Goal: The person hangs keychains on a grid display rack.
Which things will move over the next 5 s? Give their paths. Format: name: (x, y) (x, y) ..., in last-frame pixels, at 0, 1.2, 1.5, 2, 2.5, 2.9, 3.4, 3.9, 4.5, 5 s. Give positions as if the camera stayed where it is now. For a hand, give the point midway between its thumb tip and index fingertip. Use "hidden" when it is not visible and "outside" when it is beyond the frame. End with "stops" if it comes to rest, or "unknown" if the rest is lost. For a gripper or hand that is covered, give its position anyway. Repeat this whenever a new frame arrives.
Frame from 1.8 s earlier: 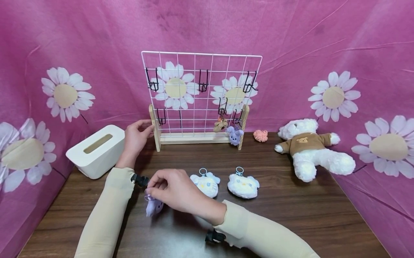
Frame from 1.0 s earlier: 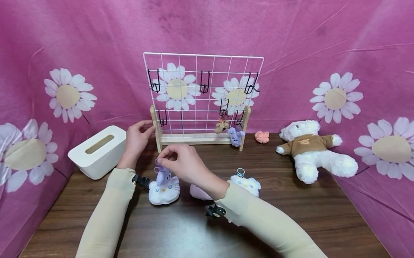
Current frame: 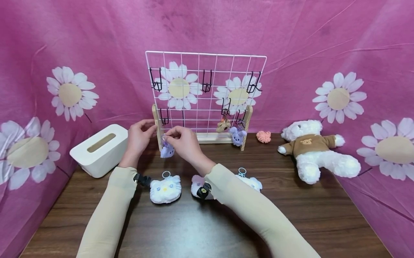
purple bunny keychain: (167, 150) (167, 141) (166, 139) stops
right hand: (168, 137) (168, 125) (168, 123) (169, 121) (173, 125) (185, 134) (222, 148) (243, 159) (247, 170) (247, 173)

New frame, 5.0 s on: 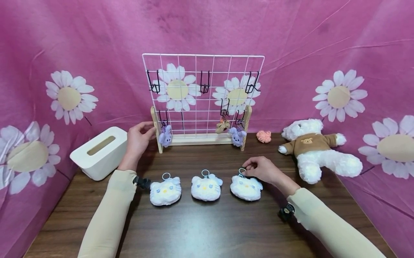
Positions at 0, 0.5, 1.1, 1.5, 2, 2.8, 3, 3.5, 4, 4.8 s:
white plush cat keychain: (246, 188) (245, 189) (245, 189) (246, 188) (244, 182) (244, 171) (244, 166) (246, 155) (247, 147) (251, 133)
right hand: (247, 174) (247, 174) (248, 173) (249, 170) (249, 162) (252, 154) (252, 151) (255, 139) (258, 128) (265, 112)

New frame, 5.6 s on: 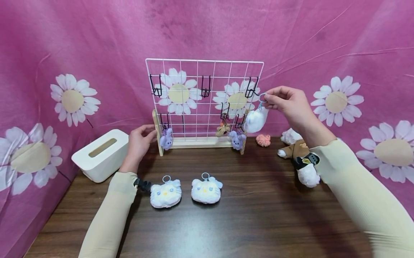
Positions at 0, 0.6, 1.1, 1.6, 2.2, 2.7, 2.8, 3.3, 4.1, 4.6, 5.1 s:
white plush cat keychain: (255, 120) (251, 118) (246, 117) (243, 113) stops
right hand: (270, 94) (264, 93) (260, 91) (258, 88) (262, 95) (250, 118) (247, 122) (232, 142) (214, 166) (208, 172) (207, 177)

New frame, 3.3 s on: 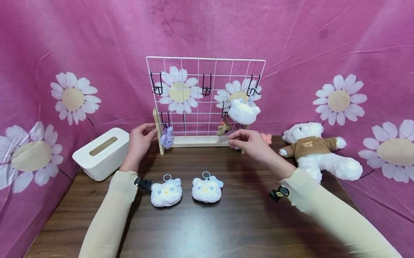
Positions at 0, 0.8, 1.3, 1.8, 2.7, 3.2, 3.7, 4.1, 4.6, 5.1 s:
white plush cat keychain: (207, 190) (207, 190) (207, 190) (207, 190) (207, 190) (208, 190) (207, 190) (207, 190) (207, 187) (208, 177)
right hand: (233, 141) (215, 165) (209, 171) (208, 176) (208, 177) (209, 177) (209, 175) (210, 171) (211, 165) (212, 159)

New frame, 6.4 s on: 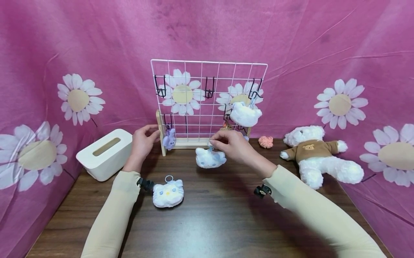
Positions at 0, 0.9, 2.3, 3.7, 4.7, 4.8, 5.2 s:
white plush cat keychain: (210, 158) (211, 135) (209, 118) (207, 115) stops
right hand: (215, 143) (216, 113) (216, 93) (217, 92) (211, 113) (209, 116) (197, 127)

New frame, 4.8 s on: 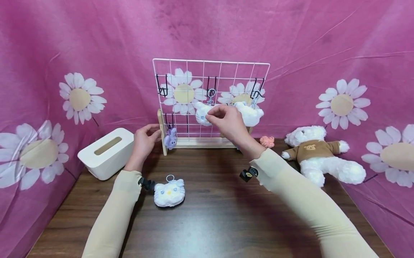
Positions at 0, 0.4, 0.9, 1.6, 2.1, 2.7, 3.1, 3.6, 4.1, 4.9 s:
right hand: (211, 116) (199, 127) (184, 145) (173, 164) (170, 173) (171, 180) (171, 180) (173, 178) (170, 179) (169, 173)

